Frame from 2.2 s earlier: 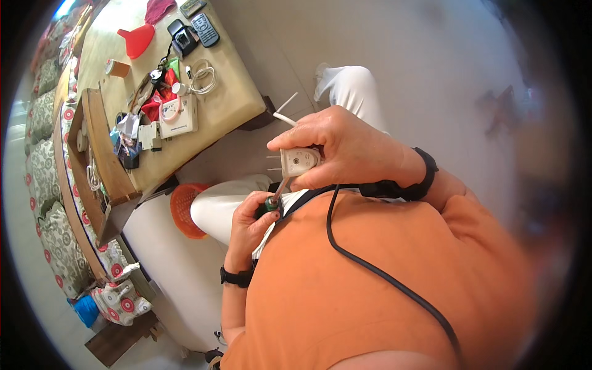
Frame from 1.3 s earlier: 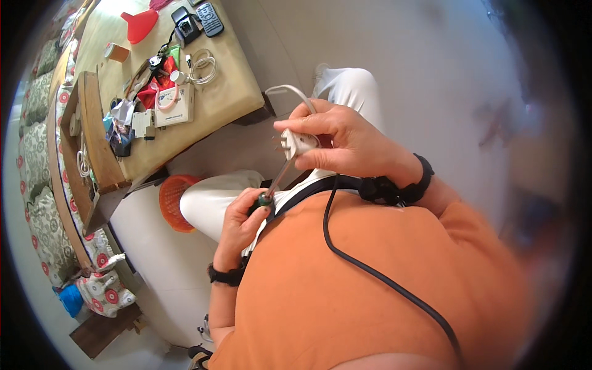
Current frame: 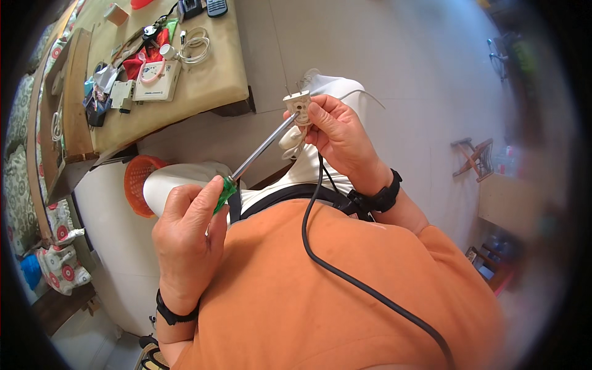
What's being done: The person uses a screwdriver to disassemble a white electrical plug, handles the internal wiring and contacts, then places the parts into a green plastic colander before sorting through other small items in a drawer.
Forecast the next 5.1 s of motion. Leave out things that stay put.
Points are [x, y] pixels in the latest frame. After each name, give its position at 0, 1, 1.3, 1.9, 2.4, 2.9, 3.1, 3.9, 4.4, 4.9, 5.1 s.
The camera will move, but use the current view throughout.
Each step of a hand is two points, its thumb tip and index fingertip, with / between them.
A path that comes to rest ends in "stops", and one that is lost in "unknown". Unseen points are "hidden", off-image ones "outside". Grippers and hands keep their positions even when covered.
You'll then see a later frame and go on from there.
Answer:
white electrical plug with cord: [299, 106] [305, 103] [305, 104] [283, 92] [235, 71] [229, 66] [230, 65] stops
green-handled screwdriver: [239, 173] [247, 167] [251, 168] [241, 160] [211, 128] [210, 118] stops
left hand: [219, 210]/[222, 179] [225, 202]/[234, 175] [232, 201]/[233, 175] [228, 185]/[232, 173] [210, 150]/[204, 142] [208, 137]/[204, 136] [210, 139]/[202, 135] [205, 138]/[201, 133] [214, 141]/[205, 133] [214, 142]/[209, 139] [210, 139]/[207, 135]
right hand: [314, 104]/[301, 105] [316, 105]/[308, 103] [312, 108]/[307, 107] [287, 100]/[286, 98] [239, 74]/[240, 76] [229, 69]/[235, 68] [230, 67]/[236, 66] [230, 65]/[234, 63] stops

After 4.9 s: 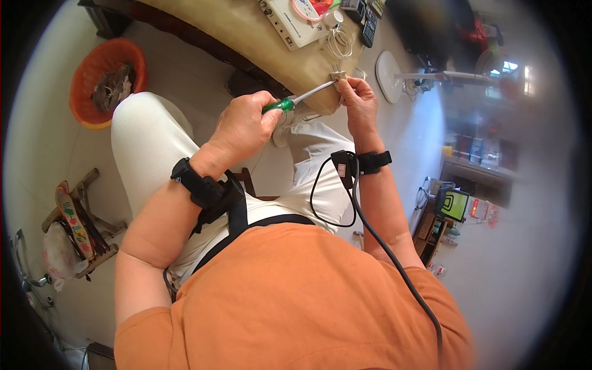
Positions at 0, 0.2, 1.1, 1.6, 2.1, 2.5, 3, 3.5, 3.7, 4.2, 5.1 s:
white electrical plug with cord: [339, 79] [339, 79] [340, 78] [341, 78] [341, 78] [340, 79] [340, 78] [340, 79] [339, 78] [341, 80] [352, 122]
green-handled screwdriver: [297, 100] [299, 103] [298, 101] [298, 99] [296, 97] [298, 98] [298, 100] [299, 103] [299, 104] [293, 103] [277, 108]
left hand: [279, 122]/[271, 114] [282, 118]/[277, 110] [280, 116]/[274, 106] [278, 112]/[276, 99] [276, 111]/[268, 102] [279, 107]/[271, 104] [281, 117]/[273, 108] [285, 123]/[277, 119] [287, 114]/[277, 108] [273, 106]/[275, 122] [257, 111]/[260, 124]
right hand: [340, 80]/[341, 79] [340, 82]/[341, 80] [343, 81]/[342, 79] [343, 81]/[342, 79] [343, 81]/[342, 79] [344, 81]/[342, 79] [344, 80]/[342, 78] [344, 81]/[342, 79] [343, 80]/[342, 79] [345, 80]/[342, 78] [365, 121]/[353, 121]

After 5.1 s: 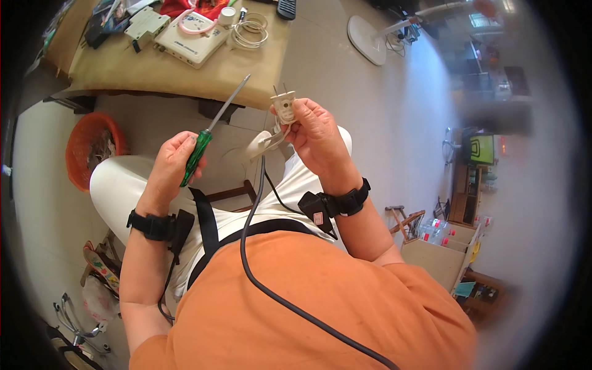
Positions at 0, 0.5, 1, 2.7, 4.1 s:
white electrical plug with cord: [285, 107] [297, 126] [288, 156] [277, 164] [238, 140]
green-handled screwdriver: [213, 126] [211, 166] [221, 122] [235, 135] [199, 124]
left hand: [194, 136]/[204, 146] [196, 193]/[202, 181] [266, 178]/[248, 156] [248, 153]/[255, 152] [211, 133]/[223, 131]
right hand: [298, 100]/[287, 106] [314, 120]/[300, 124] [292, 172]/[305, 152] [306, 187]/[310, 184] [296, 196]/[291, 192]

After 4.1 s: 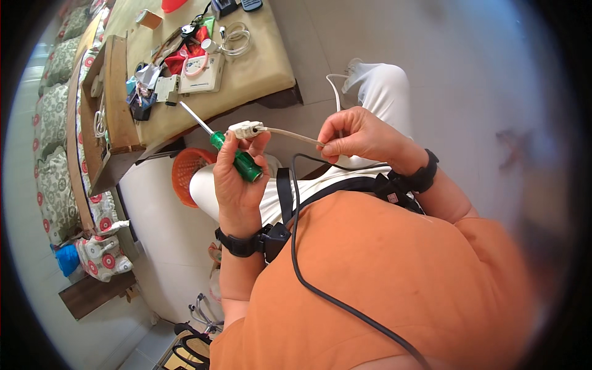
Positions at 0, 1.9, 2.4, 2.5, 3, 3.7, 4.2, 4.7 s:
white electrical plug with cord: [246, 130] [285, 138] [294, 121] [297, 115] [333, 74] [336, 75] [337, 76] [333, 81]
green-handled screwdriver: [214, 135] [216, 133] [244, 109] [246, 105] [289, 142] [295, 142] [295, 146] [296, 155]
left hand: [225, 136]/[235, 130] [272, 151]/[252, 142] [289, 128]/[275, 126] [281, 121]/[275, 121] [272, 179]/[276, 153] [274, 178]/[280, 153] [282, 177]/[281, 153] [264, 167]/[285, 163]
right hand: [325, 152]/[322, 150] [305, 156]/[306, 128] [305, 136]/[301, 120] [308, 127]/[302, 114] [345, 74]/[332, 69] [348, 77]/[339, 70] [345, 83]/[339, 73] [341, 92]/[336, 80]

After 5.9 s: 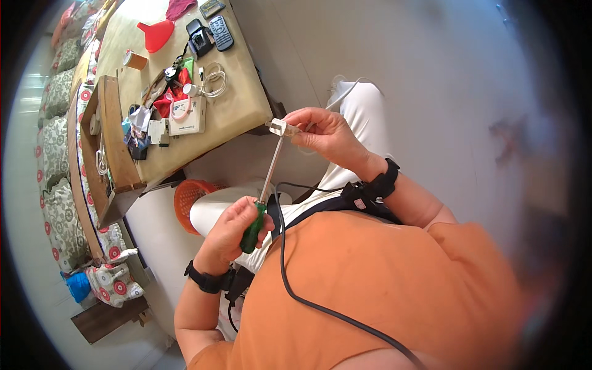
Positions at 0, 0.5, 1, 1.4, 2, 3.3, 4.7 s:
white electrical plug with cord: [283, 129] [281, 137] [282, 141] [284, 139] [282, 140] [291, 122] [295, 122]
green-handled screwdriver: [264, 197] [263, 203] [261, 204] [266, 204] [260, 203] [245, 188] [263, 184]
left hand: [252, 203]/[263, 205] [256, 205]/[271, 203] [256, 207]/[271, 209] [263, 212]/[279, 205] [257, 214]/[265, 209] [239, 212]/[251, 186] [252, 216]/[256, 185]
right hand: [292, 135]/[285, 126] [290, 143]/[282, 132] [291, 148]/[283, 138] [293, 147]/[285, 138] [291, 149]/[285, 135] [301, 121]/[293, 121] [304, 125]/[298, 120]

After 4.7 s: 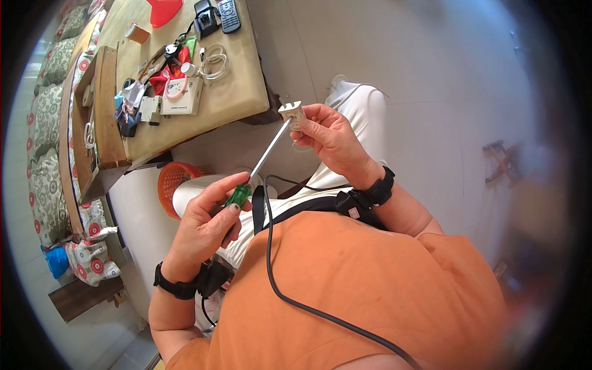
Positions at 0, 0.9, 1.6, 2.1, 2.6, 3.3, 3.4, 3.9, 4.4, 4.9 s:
white electrical plug with cord: [293, 115] [290, 115] [296, 116] [307, 111] [302, 109] [305, 111] [305, 111] [312, 107] [308, 107] [305, 110]
green-handled screwdriver: [253, 176] [249, 178] [244, 164] [270, 163] [264, 163] [256, 157] [253, 152] [272, 162] [276, 155] [267, 157]
left hand: [237, 208]/[244, 176] [232, 191]/[241, 181] [233, 180]/[232, 165] [258, 197]/[257, 166] [252, 193]/[256, 168] [247, 180]/[253, 161] [239, 174]/[249, 153] [256, 188]/[267, 164] [260, 185]/[272, 155] [259, 186]/[263, 164]
right hand: [302, 119]/[296, 114] [297, 123]/[292, 116] [290, 124]/[296, 116] [304, 115]/[311, 108] [310, 110]/[308, 110] [309, 114]/[310, 113] [305, 115]/[310, 112] [311, 112]/[320, 105] [308, 110]/[315, 106] [303, 114]/[311, 110]

